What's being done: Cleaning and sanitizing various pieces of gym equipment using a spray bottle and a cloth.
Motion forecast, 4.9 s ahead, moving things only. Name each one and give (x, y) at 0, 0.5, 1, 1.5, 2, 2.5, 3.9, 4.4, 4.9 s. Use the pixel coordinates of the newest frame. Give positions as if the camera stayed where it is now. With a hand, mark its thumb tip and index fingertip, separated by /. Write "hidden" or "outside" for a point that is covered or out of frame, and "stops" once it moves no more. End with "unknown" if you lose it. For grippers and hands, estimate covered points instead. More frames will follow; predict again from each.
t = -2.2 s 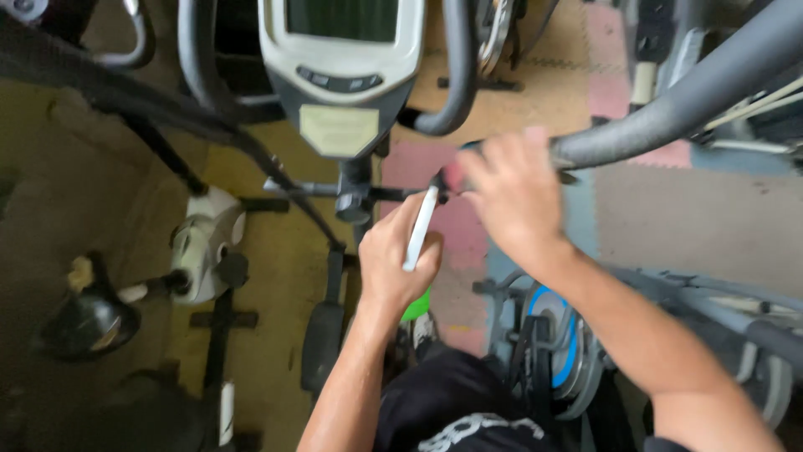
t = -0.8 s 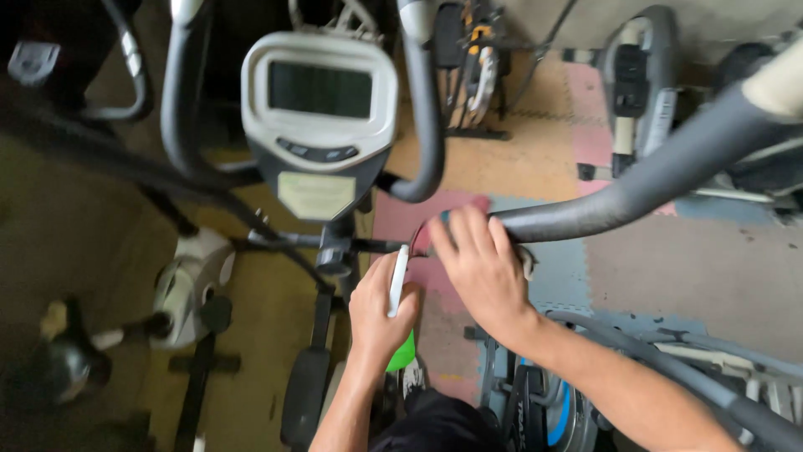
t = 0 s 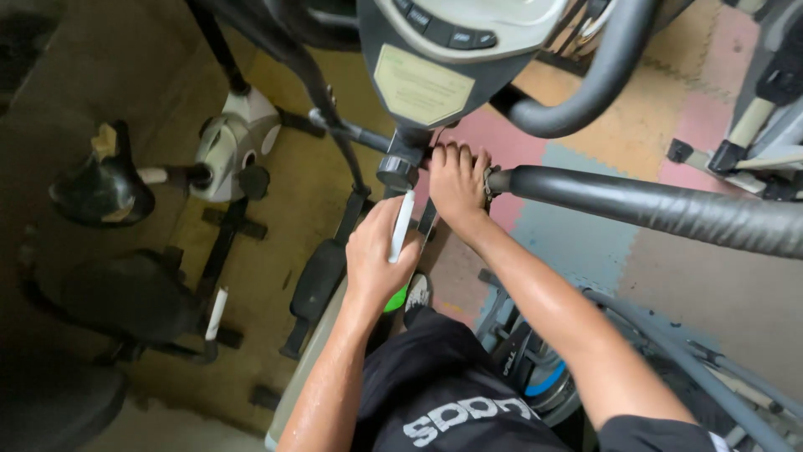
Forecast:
green spray bottle with white nozzle: (398, 257) (413, 252) (432, 243) (397, 259) (386, 277) (418, 264) (402, 264) (405, 256) (401, 249)
red, teal and gray cloth: (467, 173) (455, 170) (465, 231) (502, 191) (501, 189) (475, 190) (473, 194) (476, 184) (467, 181)
left hand: (411, 235)/(408, 198) (426, 226)/(420, 196) (446, 222)/(442, 190) (408, 240)/(406, 207) (398, 257)/(393, 223) (435, 257)/(432, 223) (422, 263)/(426, 242) (423, 249)/(425, 232) (415, 242)/(415, 227)
right hand: (432, 166)/(440, 152) (425, 179)/(433, 169) (468, 240)/(467, 225) (494, 201)/(477, 170) (503, 208)/(482, 178) (471, 205)/(451, 188) (464, 202)/(457, 185) (461, 187)/(462, 173) (460, 187)/(460, 179)

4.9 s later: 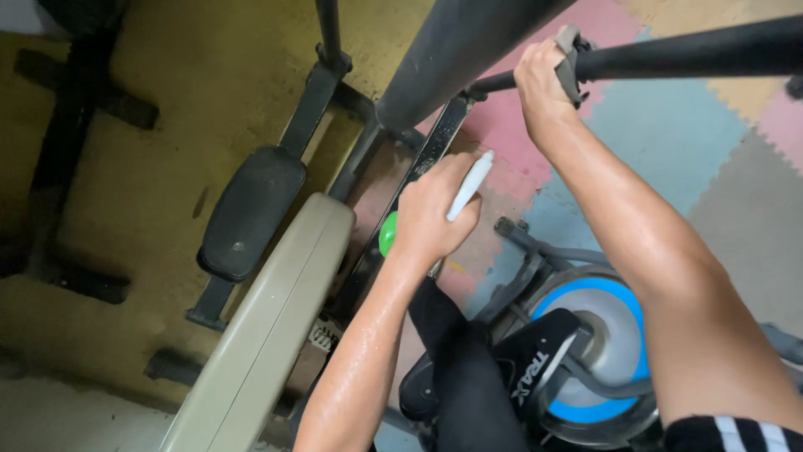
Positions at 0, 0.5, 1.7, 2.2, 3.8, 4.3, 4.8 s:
green spray bottle with white nozzle: (437, 211) (434, 201) (424, 202) (421, 203) (388, 277) (387, 287) (371, 315)
red, teal and gray cloth: (567, 65) (522, 78) (409, 186) (444, 146) (394, 246) (420, 200) (388, 246)
left hand: (476, 199)/(482, 160) (464, 192)/(473, 158) (445, 195)/(447, 176) (440, 196)/(441, 178) (397, 265)/(394, 258) (394, 277)/(391, 270) (380, 304)/(379, 294)
right hand: (548, 78)/(553, 60) (489, 99)/(488, 77) (429, 172)/(426, 150) (444, 161)/(446, 137) (399, 248)/(387, 240) (420, 207)/(418, 193) (403, 253)/(386, 241)

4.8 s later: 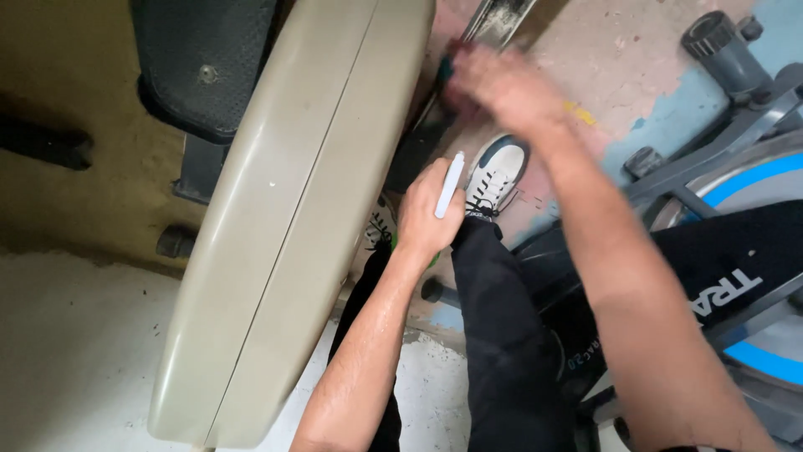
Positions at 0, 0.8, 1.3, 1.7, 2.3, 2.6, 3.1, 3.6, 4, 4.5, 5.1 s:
green spray bottle with white nozzle: (439, 207) (407, 240) (407, 295) (309, 305) (273, 330) (268, 328) (202, 388) (186, 413) (259, 372) (333, 413) outside
red, teal and gray cloth: (464, 73) (428, 139) (458, 112) (309, 58) (331, 69) (298, 36) (293, 171) outside (268, 128) (265, 80) (196, 239)
left hand: (457, 187)/(455, 168) (419, 222)/(421, 202) (410, 260)/(398, 209) (299, 205)/(302, 193) (259, 244)/(268, 200) (261, 259)/(267, 227) (185, 323)/(199, 285) (147, 340)/(163, 310) (196, 300)/(209, 277) (269, 363)/(281, 330) outside/(288, 431)
right hand: (491, 86)/(461, 62) (443, 164)/(432, 149) (470, 118)/(457, 104) (322, 93)/(322, 21) (361, 91)/(346, 51) (314, 79)/(296, 17) (321, 207)/(301, 149) outside (276, 138)/(260, 93) (259, 63)/(252, 25) (226, 249)/(166, 217)

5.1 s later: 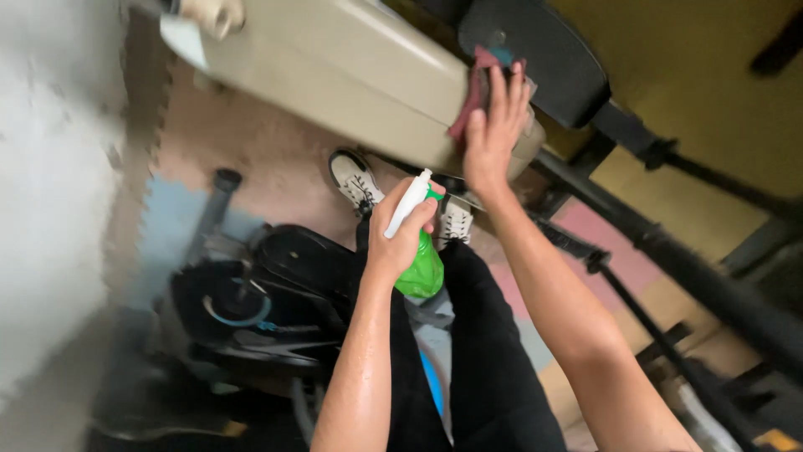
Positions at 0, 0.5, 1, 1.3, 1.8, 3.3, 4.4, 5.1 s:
green spray bottle with white nozzle: (418, 241) (410, 270) (373, 262) (345, 267) (283, 270) (219, 207) (216, 230) (262, 255)
red, teal and gray cloth: (484, 88) (464, 157) (344, 119) (431, 169) (202, 101) (262, 16) (295, 111) (277, 109)
left hand: (431, 201)/(439, 192) (414, 238)/(417, 225) (366, 230)/(368, 216) (334, 234)/(335, 219) (266, 238)/(267, 220) (196, 181)/(202, 169) (193, 199)/(200, 185) (245, 224)/(246, 208)
right hand: (483, 113)/(503, 76) (466, 193)/(438, 179) (366, 161)/(326, 148) (455, 184)/(421, 176) (219, 115)/(203, 99) (261, 8)/outside (324, 156)/(290, 118) (317, 144)/(264, 118)

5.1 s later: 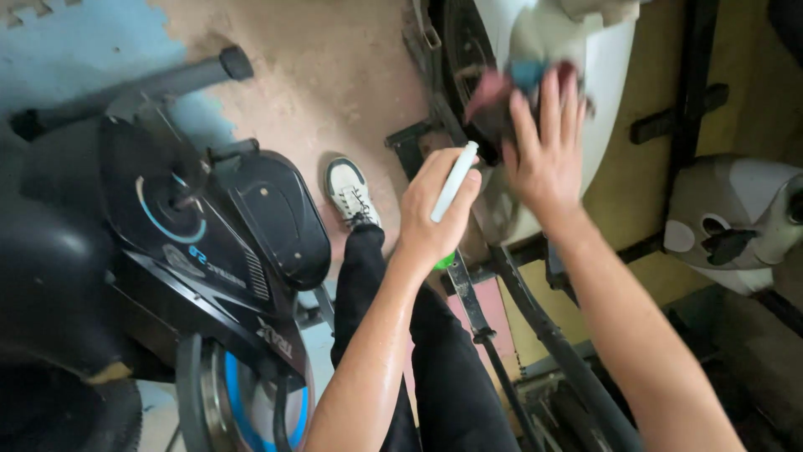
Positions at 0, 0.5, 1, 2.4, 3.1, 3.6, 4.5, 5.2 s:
green spray bottle with white nozzle: (449, 208) (455, 279) (437, 273) (435, 308) outside outside outside outside
red, teal and gray cloth: (521, 94) (499, 174) (460, 153) (478, 212) (581, 339) outside outside outside
left hand: (473, 173)/(470, 157) (471, 249)/(468, 236) (446, 250)/(444, 241) (439, 283)/(437, 273) outside outside outside outside
right hand: (507, 141)/(515, 94) (499, 209)/(486, 179) (464, 185)/(456, 160) (481, 233)/(475, 207) (601, 371)/(599, 334) outside outside outside

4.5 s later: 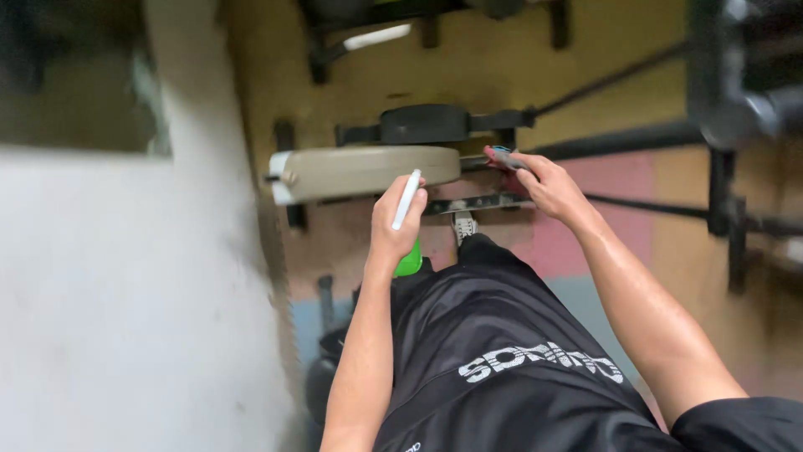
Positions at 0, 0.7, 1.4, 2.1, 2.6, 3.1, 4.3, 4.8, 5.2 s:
green spray bottle with white nozzle: (406, 229) (609, 255) (726, 335) outside outside outside outside outside outside
red, teal and gray cloth: (502, 158) (656, 272) (740, 328) (759, 354) (772, 349) outside outside outside outside
left hand: (421, 191)/(421, 181) (649, 256)/(659, 248) (765, 351)/(796, 344) outside outside outside outside outside outside
right hand: (520, 173)/(513, 157) (665, 289)/(670, 271) (748, 345)/(751, 334) (770, 369)/(772, 354) (776, 367)/(775, 355) outside outside outside outside

